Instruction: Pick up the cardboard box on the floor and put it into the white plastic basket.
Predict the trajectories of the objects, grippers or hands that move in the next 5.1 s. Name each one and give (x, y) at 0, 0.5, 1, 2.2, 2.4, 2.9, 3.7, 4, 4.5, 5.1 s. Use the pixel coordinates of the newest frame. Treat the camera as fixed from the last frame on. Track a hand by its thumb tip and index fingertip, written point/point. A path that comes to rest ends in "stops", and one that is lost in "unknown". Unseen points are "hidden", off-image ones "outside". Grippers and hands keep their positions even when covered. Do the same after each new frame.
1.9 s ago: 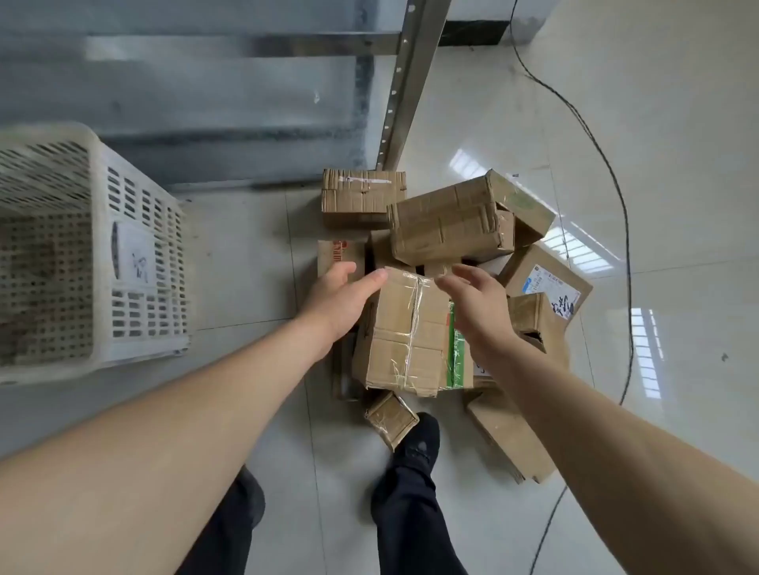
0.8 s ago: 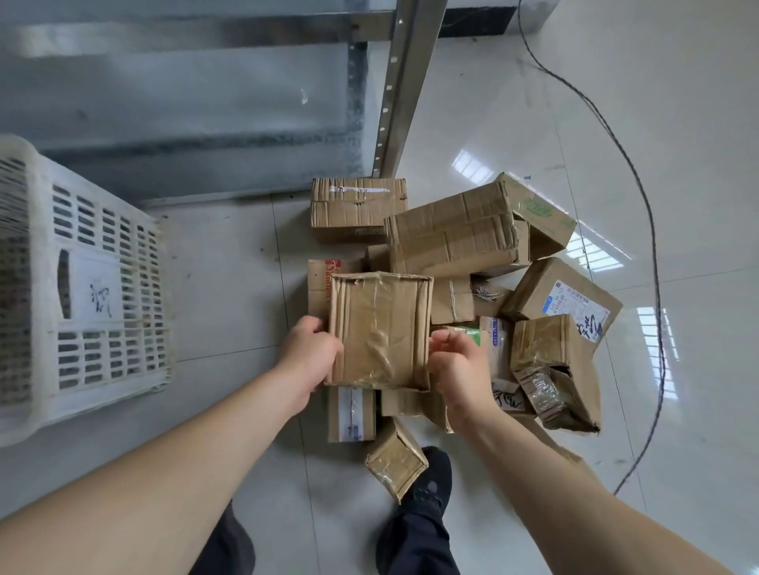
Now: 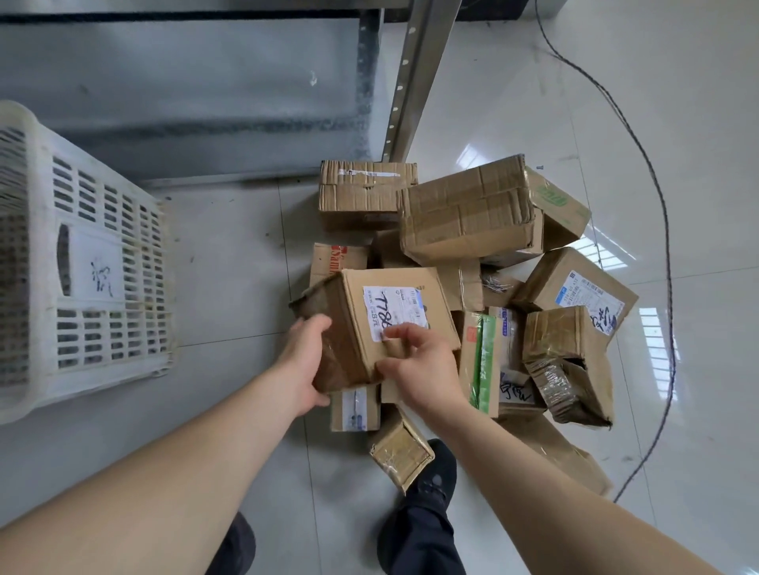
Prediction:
cardboard box with white 7786 label: (374, 326) (367, 335) (266, 293) outside outside outside outside stops
left hand: (331, 319)/(335, 324) (319, 307)/(319, 315) (132, 268)/(183, 290) outside outside outside outside outside outside outside
right hand: (379, 367)/(379, 336) (401, 327)/(418, 315) (309, 251)/(329, 240) outside outside outside outside outside outside outside

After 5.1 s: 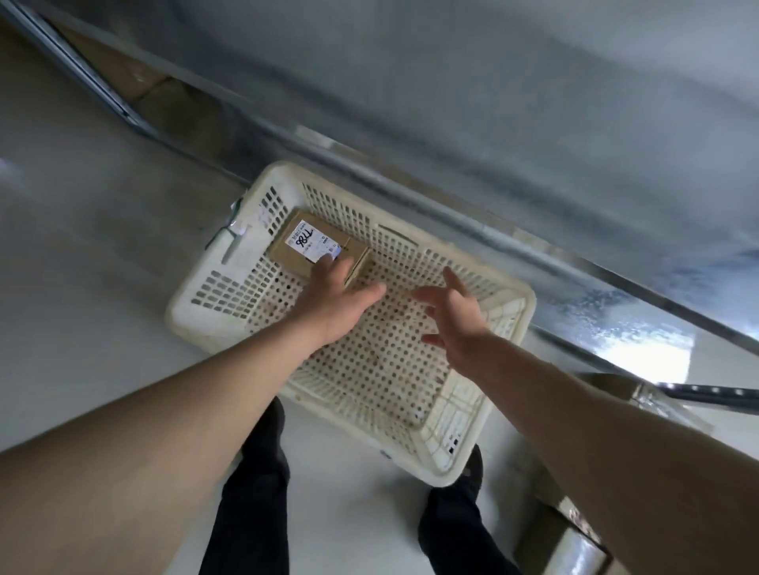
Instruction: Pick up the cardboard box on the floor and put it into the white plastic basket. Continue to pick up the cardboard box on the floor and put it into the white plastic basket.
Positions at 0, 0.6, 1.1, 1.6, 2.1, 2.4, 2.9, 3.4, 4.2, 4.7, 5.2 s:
cardboard box with yellow-tagged label marked 7786 X: hidden outside outside outside outside outside outside outside outside outside (371, 343)
left hand: (384, 278)/(353, 251) (598, 409)/(546, 376) outside/(684, 555) outside outside outside/(735, 490) (753, 523)/(729, 541) outside outside (669, 550)/outside (304, 280)/(318, 303)
right hand: (410, 293)/(442, 263) (688, 446)/(644, 421) outside outside outside outside outside outside outside outside (446, 361)/(440, 351)

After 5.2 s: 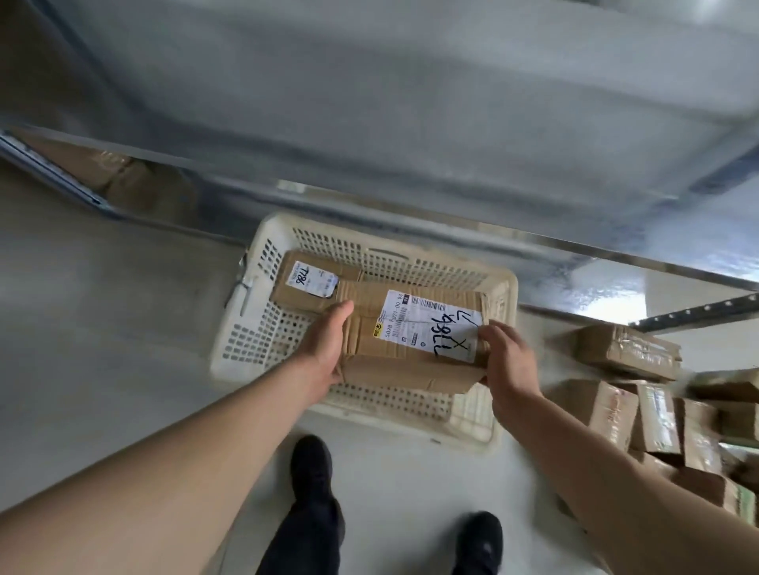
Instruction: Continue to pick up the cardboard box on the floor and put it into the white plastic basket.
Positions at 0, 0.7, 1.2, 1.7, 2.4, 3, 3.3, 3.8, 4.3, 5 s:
cardboard box with yellow-tagged label marked 7786 X: (413, 337) (313, 337) (302, 327) (301, 324) (295, 323) stops
left hand: (349, 303)/(364, 317) (282, 331)/(278, 335) (285, 338)/(282, 337) (283, 340)/(283, 340) (302, 323)/(297, 331) (405, 297)/(398, 309) (475, 325)/(466, 336) (683, 422)/(626, 411) outside outside
right hand: (474, 332)/(464, 329) (335, 336)/(336, 340) (328, 344)/(322, 331) (328, 343)/(324, 326) (353, 317)/(373, 315) (470, 313)/(471, 313) (546, 352)/(537, 351) outside/(728, 437) outside outside

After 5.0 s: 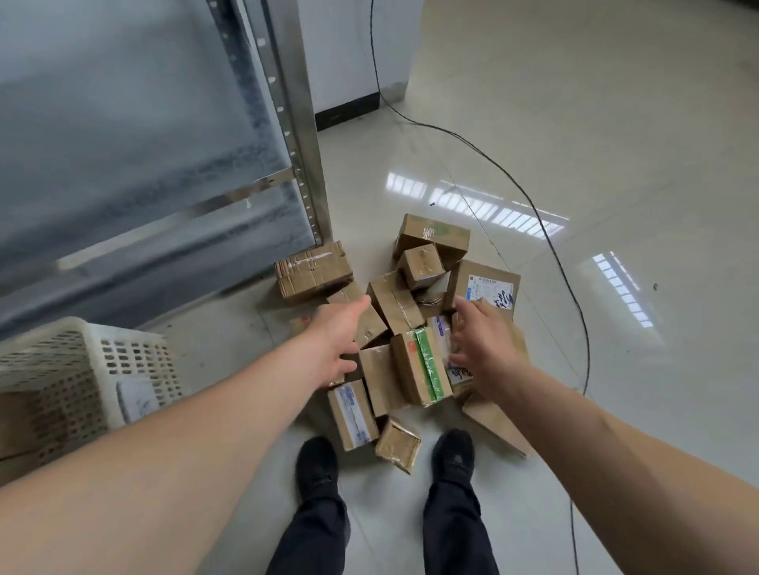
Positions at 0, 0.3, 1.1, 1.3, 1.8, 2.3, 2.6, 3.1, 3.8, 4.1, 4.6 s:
cardboard box with blue and white label: (484, 292) (484, 292) (484, 292) (485, 290) (487, 286) (427, 271) (354, 263) (186, 349) outside outside outside
left hand: (367, 298)/(355, 310) (415, 284)/(398, 297) (459, 277)/(443, 287) (462, 278)/(458, 287) (460, 272)/(467, 284) (389, 243)/(396, 262) (279, 230)/(308, 257) (23, 366)/(107, 370) outside outside outside
right hand: (456, 298)/(462, 302) (478, 291)/(477, 294) (496, 297)/(492, 298) (503, 297)/(512, 301) (509, 283)/(513, 290) (472, 258)/(472, 269) (409, 243)/(410, 259) (256, 302)/(272, 315) outside outside outside

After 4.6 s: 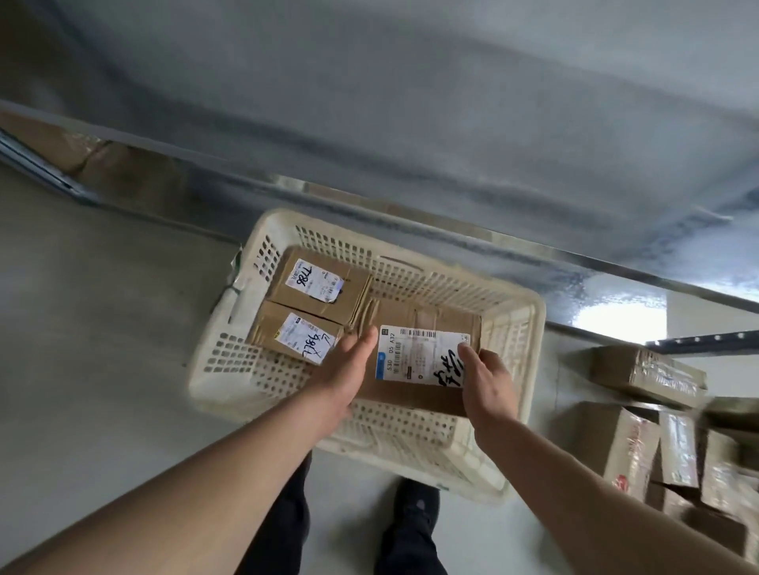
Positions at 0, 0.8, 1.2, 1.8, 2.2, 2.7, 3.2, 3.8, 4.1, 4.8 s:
cardboard box with blue and white label: (419, 356) (404, 313) (401, 310) (396, 314) stops
left hand: (374, 322)/(369, 330) (389, 308)/(368, 304) (390, 333)/(377, 312) (376, 342)/(372, 319) (385, 336)/(380, 318) (436, 308)/(416, 298) (635, 382)/(605, 373) outside outside outside
right hand: (460, 341)/(460, 349) (419, 314)/(426, 317) (409, 324)/(417, 321) (403, 335)/(408, 326) (414, 326)/(429, 307) (457, 325)/(474, 306) (680, 420)/(669, 390) outside outside outside

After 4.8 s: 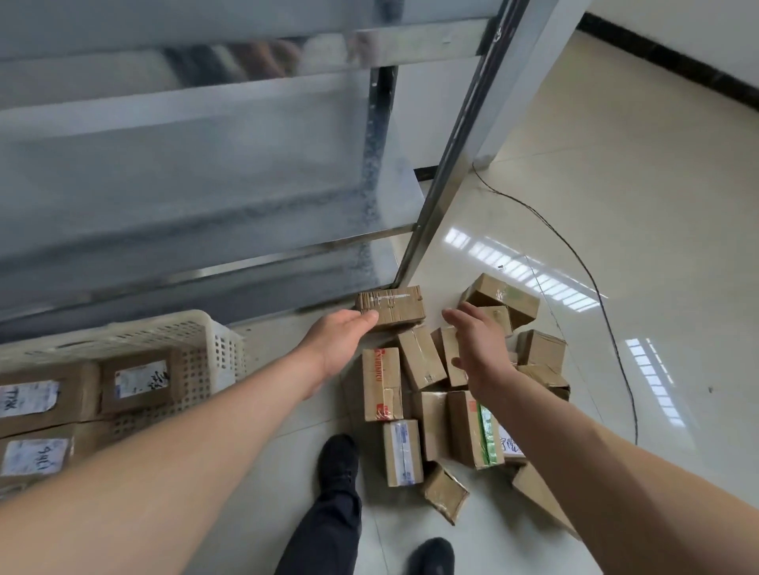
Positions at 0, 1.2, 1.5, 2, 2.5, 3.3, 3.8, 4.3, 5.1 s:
creased cardboard box with white tape strip: (391, 307) (391, 309) (397, 320) (397, 315) (416, 312) (348, 368) (161, 440) (98, 432) (171, 415)
left hand: (373, 309)/(372, 311) (375, 299)/(366, 305) (366, 298)/(372, 312) (351, 295)/(358, 312) (352, 316)/(363, 318) (240, 390)/(281, 393) outside/(25, 480) outside (98, 433)/(120, 441)
right hand: (443, 309)/(459, 297) (408, 305)/(415, 299) (428, 293)/(425, 307) (445, 314)/(440, 318) (491, 277)/(471, 297) (417, 375)/(406, 346) (167, 430)/(174, 416) (102, 412)/(114, 401) (139, 400)/(160, 391)

